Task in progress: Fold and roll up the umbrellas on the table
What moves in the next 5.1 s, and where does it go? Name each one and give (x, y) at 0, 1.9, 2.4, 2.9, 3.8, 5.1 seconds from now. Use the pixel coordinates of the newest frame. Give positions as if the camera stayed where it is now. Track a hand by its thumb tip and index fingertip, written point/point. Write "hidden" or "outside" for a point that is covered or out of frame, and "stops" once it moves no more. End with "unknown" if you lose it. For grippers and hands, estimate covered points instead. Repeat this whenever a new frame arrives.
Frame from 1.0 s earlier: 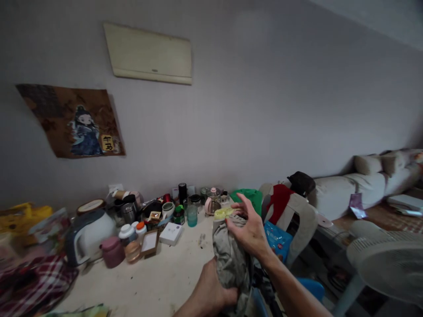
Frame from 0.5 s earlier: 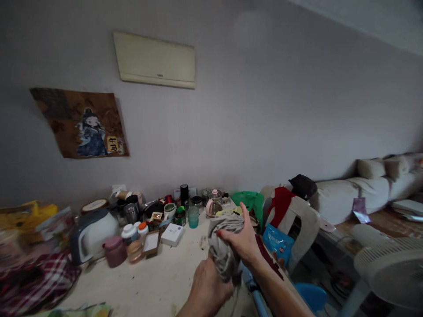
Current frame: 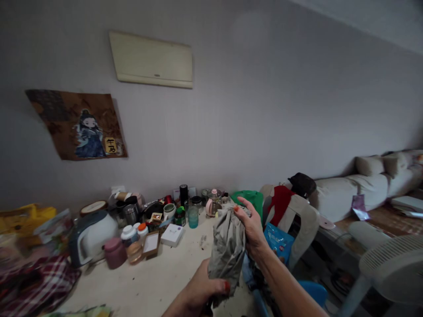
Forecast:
grey folding umbrella with wooden handle: (228, 248) (226, 232) (225, 234) (231, 241) (231, 242) (236, 253)
right hand: (234, 208)/(238, 198) (223, 216)/(231, 205) (224, 220)/(225, 210) (231, 223)/(227, 218) (227, 233)/(221, 230) unknown

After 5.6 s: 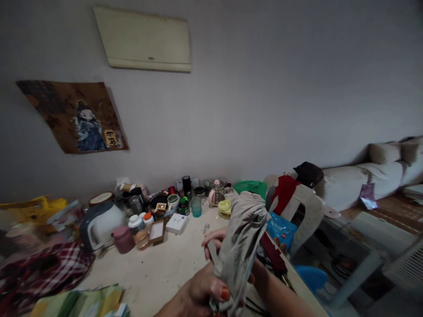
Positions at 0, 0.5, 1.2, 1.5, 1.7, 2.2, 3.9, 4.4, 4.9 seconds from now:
grey folding umbrella with wooden handle: (238, 248) (210, 234) (255, 280) (218, 241) (206, 230) (211, 224) hidden (235, 255) hidden
yellow and green patterned umbrella: (79, 303) (79, 303) (79, 303) (79, 303) (79, 303) (79, 303) (79, 303) (166, 210) (206, 169)
left hand: (227, 297)/(247, 285) (211, 264)/(214, 258) outside/(232, 311) (210, 287)/(213, 276) (206, 256)/(206, 241) (214, 245)/(208, 232) unknown
right hand: (218, 241)/(202, 246) (223, 244)/(229, 256) unknown

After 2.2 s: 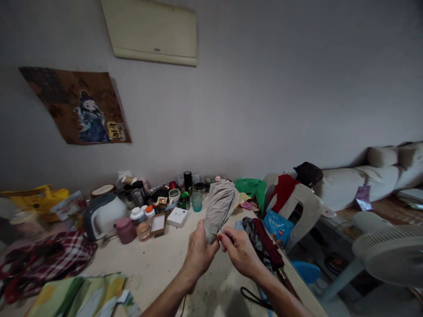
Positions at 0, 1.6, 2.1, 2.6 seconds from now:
grey folding umbrella with wooden handle: (215, 217) hidden (234, 249) hidden
yellow and green patterned umbrella: (83, 297) (83, 297) (170, 209) (214, 163)

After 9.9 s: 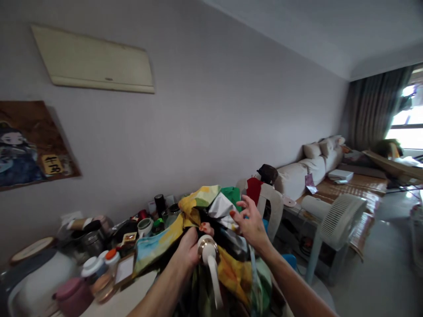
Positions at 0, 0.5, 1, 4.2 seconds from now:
yellow and green patterned umbrella: (205, 240) (200, 226) (197, 230) (190, 216)
right hand: (230, 212)/(235, 200) (246, 183)/(247, 187) (234, 190)/(233, 188) (207, 233)/(212, 241)

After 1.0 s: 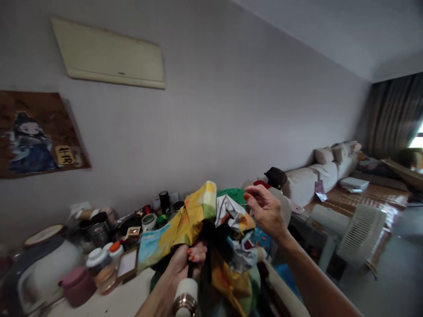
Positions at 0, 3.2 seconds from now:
yellow and green patterned umbrella: (202, 233) (195, 218)
left hand: (204, 249)/(191, 244) (212, 247)/(213, 239)
right hand: (245, 195)/(243, 193) (213, 239)/(218, 247)

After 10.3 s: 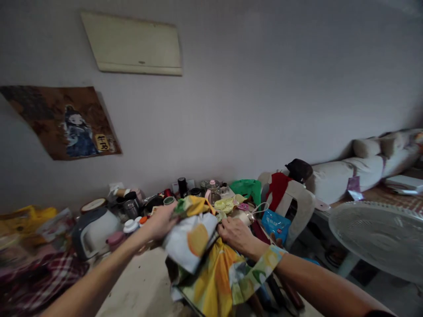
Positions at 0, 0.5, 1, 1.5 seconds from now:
yellow and green patterned umbrella: (205, 251) (198, 225) (193, 205) (200, 195)
left hand: (176, 215)/(178, 208) (231, 255)/(227, 244) (208, 218)/(206, 214) (191, 224)/(185, 233)

